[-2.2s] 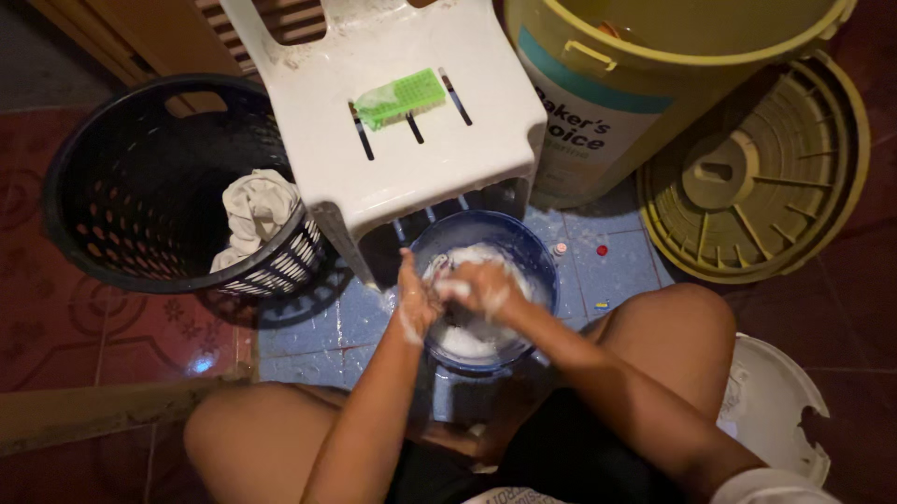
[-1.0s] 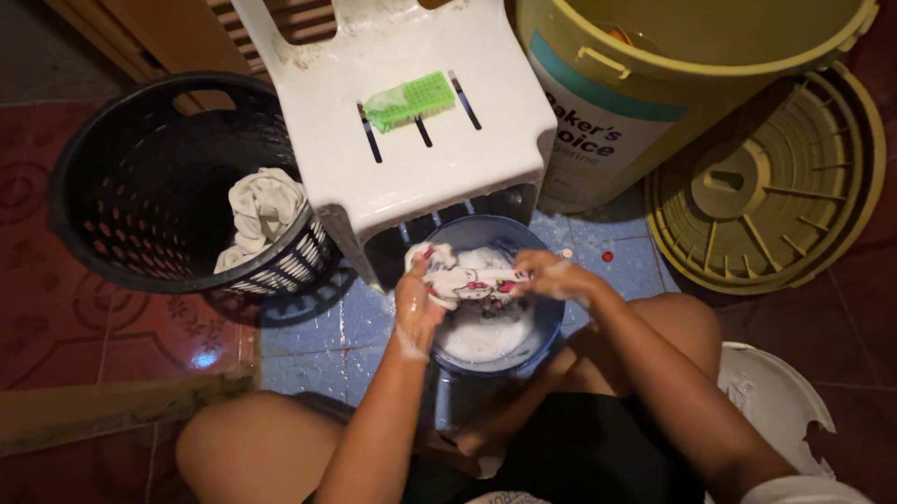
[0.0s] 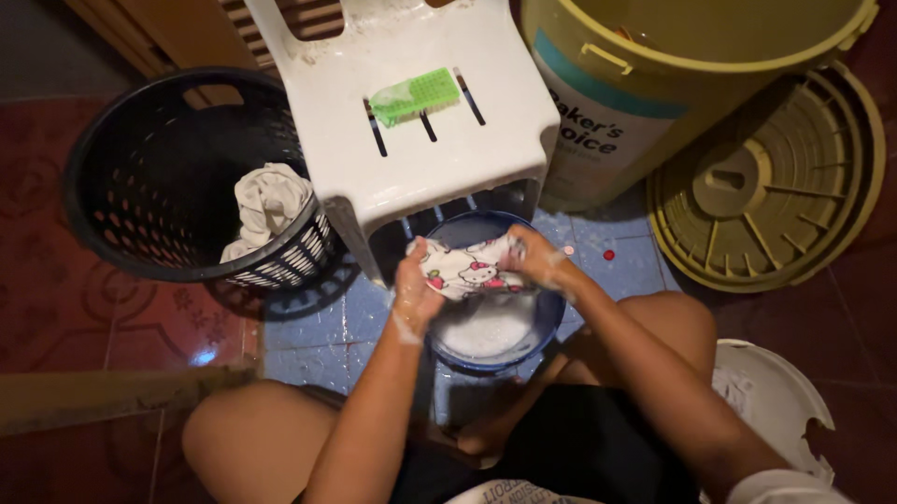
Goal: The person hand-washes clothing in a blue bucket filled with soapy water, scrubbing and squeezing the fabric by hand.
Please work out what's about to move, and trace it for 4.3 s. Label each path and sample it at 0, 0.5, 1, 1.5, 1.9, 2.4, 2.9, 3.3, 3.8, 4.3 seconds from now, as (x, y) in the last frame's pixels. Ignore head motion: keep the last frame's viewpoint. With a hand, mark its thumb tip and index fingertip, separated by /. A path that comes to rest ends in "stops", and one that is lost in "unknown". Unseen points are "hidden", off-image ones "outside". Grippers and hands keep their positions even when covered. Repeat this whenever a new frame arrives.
white garment with pink cartoon print: (469, 269) (478, 269) (477, 281) (476, 283) (467, 275) (477, 306) (481, 266) (457, 274) (478, 304) (471, 276)
left hand: (420, 238)/(442, 241) (470, 250)/(486, 251) (476, 245)/(486, 257) (460, 280)/(454, 277) (441, 243)/(468, 242) (468, 247)/(479, 255) (447, 252)/(462, 254) (451, 241)/(480, 244) (469, 247)/(485, 253) (445, 235)/(460, 245)
right hand: (500, 254)/(510, 251) (434, 291)/(432, 266) (490, 260)/(492, 247) (496, 266)/(498, 259) (458, 269)/(453, 251) (456, 245)/(454, 246) (510, 244)/(512, 244) (442, 296)/(435, 267) (463, 241)/(471, 243) (500, 303)/(502, 295)

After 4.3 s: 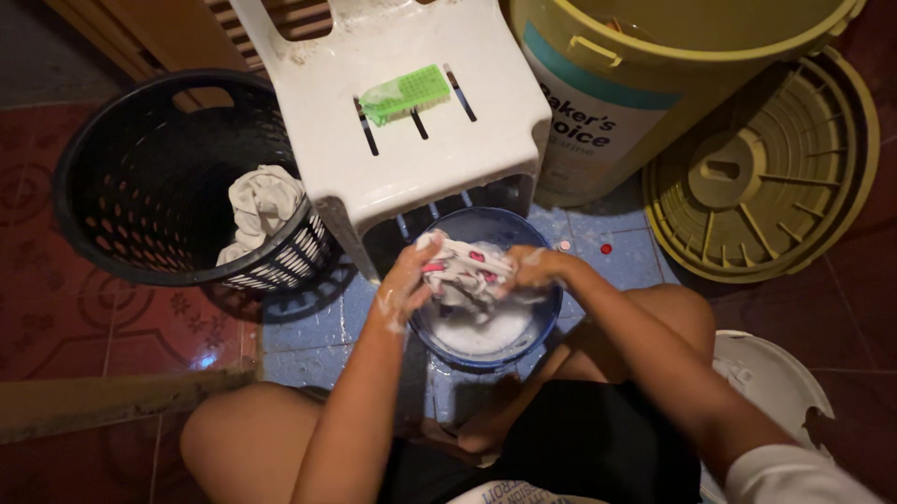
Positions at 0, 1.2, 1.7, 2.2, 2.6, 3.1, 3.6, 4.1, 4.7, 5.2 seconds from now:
white garment with pink cartoon print: (467, 273) (492, 262) (467, 276) (479, 297) (463, 269) (476, 306) (473, 272) (467, 267) (473, 298) (457, 254)
left hand: (439, 232)/(455, 242) (501, 267)/(491, 265) (438, 241)/(457, 241) (463, 235)/(483, 242) (461, 247)/(466, 252) (457, 246)/(482, 251) (474, 256)/(483, 264) (443, 247)/(449, 241) (467, 247)/(481, 246) (408, 220)/(426, 218)
right hand: (497, 299)/(499, 291) (486, 230)/(489, 231) (465, 272)/(450, 259) (454, 241)/(465, 253) (493, 292)/(494, 273) (437, 255)/(444, 239) (488, 205)/(499, 222) (487, 252)/(467, 237) (445, 243)/(451, 233) (498, 274)/(498, 264)

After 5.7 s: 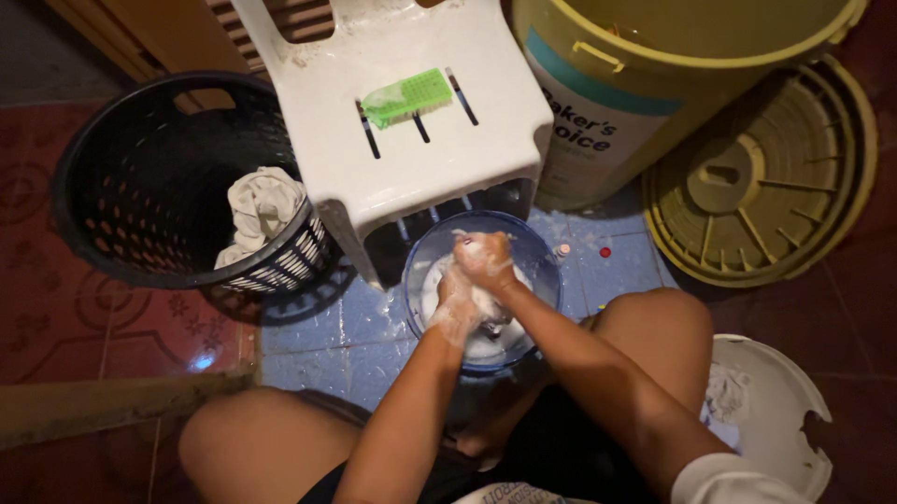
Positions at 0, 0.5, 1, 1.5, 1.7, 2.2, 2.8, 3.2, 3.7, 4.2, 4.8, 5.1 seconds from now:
white garment with pink cartoon print: (486, 304) (465, 272) (468, 266) (474, 314) (476, 283) (461, 273) (468, 310) (470, 280) (463, 276) (470, 285) (457, 277) (450, 288)
left hand: (464, 252)/(481, 250) (476, 275)/(457, 280) (419, 231)/(440, 232) (459, 244)/(477, 246) (458, 236)/(476, 237) (400, 245)/(417, 239) (454, 252)/(472, 255) (487, 275)/(450, 240) (415, 238)/(432, 247) (452, 242)/(468, 247) (409, 230)/(427, 232) (436, 245)/(462, 248)
right hand: (453, 241)/(465, 226) (490, 223)/(489, 231) (502, 265)/(489, 247) (448, 244)/(455, 265) (478, 228)/(468, 232) (502, 282)/(492, 258) (450, 255)/(454, 258) (488, 221)/(495, 250) (503, 263)/(492, 254) (433, 265)/(441, 275) (493, 295)/(485, 285) (446, 288)/(440, 277)

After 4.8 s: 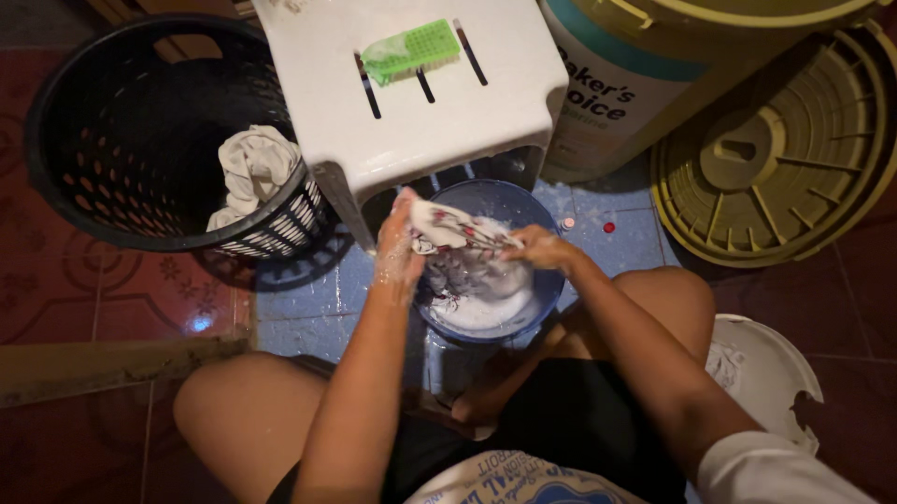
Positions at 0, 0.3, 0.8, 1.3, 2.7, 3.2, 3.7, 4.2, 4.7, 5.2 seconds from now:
white garment with pink cartoon print: (458, 244) (451, 255) (471, 271) (448, 236) (459, 240) (465, 249) (476, 256) (462, 247) (494, 248) (479, 248)
left hand: (410, 192)/(428, 195) (437, 210)/(464, 213) (459, 210)/(488, 223) (403, 186)/(421, 190) (416, 214)/(426, 215) (457, 219)/(472, 221) (483, 247)/(501, 240) (439, 212)/(458, 211) (456, 237)/(481, 236) (456, 228)/(473, 226)
right hand: (494, 264)/(486, 254) (446, 254)/(441, 243) (463, 225)/(457, 223) (478, 272)/(485, 261) (496, 233)/(474, 212) (426, 254)/(437, 222) (503, 192)/(516, 192) (491, 285)/(493, 263) (443, 235)/(455, 218) (507, 181)/(500, 207)

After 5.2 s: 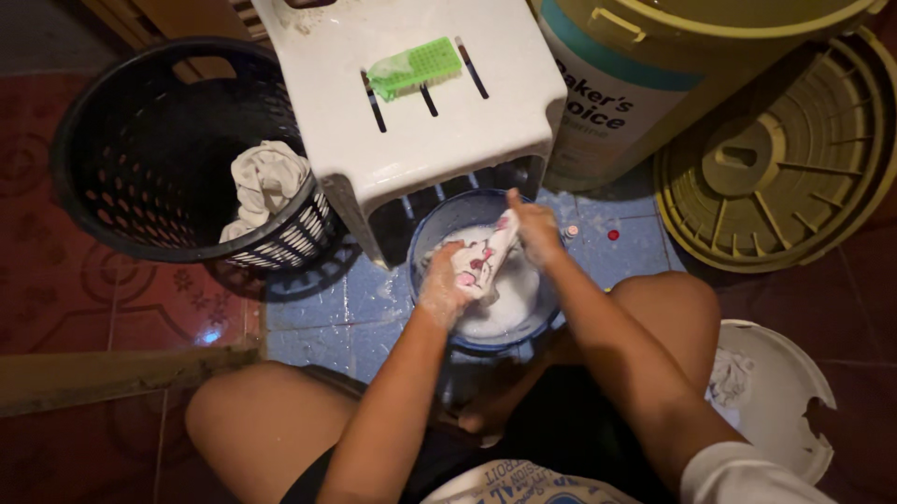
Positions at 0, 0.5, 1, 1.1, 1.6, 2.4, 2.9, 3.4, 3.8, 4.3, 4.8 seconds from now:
white garment with pink cartoon print: (484, 258) (473, 256) (451, 266) (470, 266) (474, 251) (459, 256) (474, 258) (472, 248) (478, 284) (478, 253) (462, 252)
left hand: (460, 239)/(477, 236) (445, 234)/(460, 234) (460, 236)/(473, 241) (458, 237)/(471, 243) (438, 219)/(447, 222) (464, 233)/(479, 236) (485, 275)/(467, 252) (439, 227)/(456, 222) (461, 228)/(484, 230) (478, 250)/(454, 260) (445, 226)/(468, 229)
right hand: (511, 192)/(504, 217) (477, 264)/(464, 235) (446, 274)/(448, 252) (479, 247)/(487, 234) (498, 236)/(504, 231) (433, 284)/(433, 271) (493, 248)/(493, 224) (484, 244)/(485, 231) (452, 233)/(462, 227) (498, 220)/(502, 224) (436, 289)/(431, 248)

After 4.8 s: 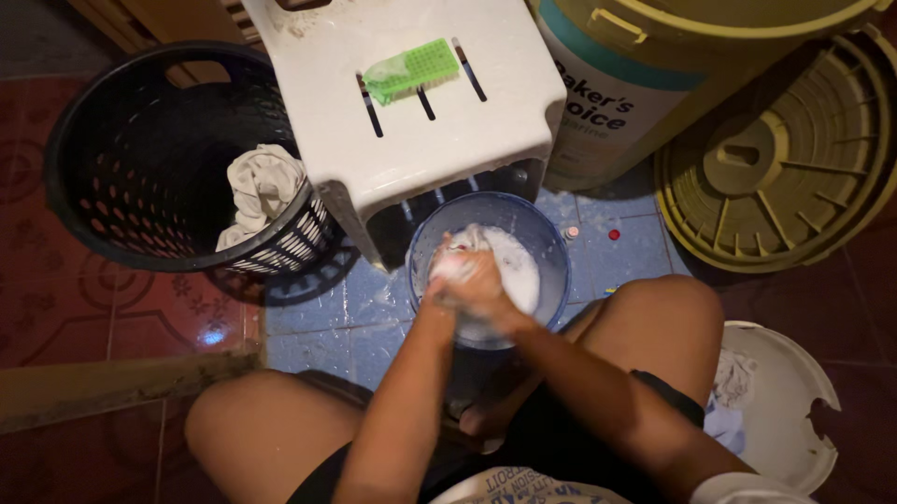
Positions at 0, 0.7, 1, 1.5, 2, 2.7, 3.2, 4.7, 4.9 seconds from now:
white garment with pink cartoon print: (461, 256) (483, 271) (483, 260) (470, 253) (479, 279) (470, 261) (470, 266) (463, 243) (463, 254)
left hand: (444, 229)/(467, 231) (476, 252)/(468, 245) (487, 249)/(480, 250) (450, 231)/(472, 228) (472, 227)/(487, 230) (439, 226)/(465, 230) (459, 229)/(478, 230) (436, 219)/(450, 214) (435, 224)/(445, 223)
right hand: (436, 294)/(430, 253) (497, 225)/(508, 239) (487, 262)/(486, 251) (431, 278)/(431, 243) (466, 236)/(475, 221) (462, 246)/(462, 237) (436, 260)/(453, 253) (501, 235)/(498, 233) (490, 244)/(500, 231)

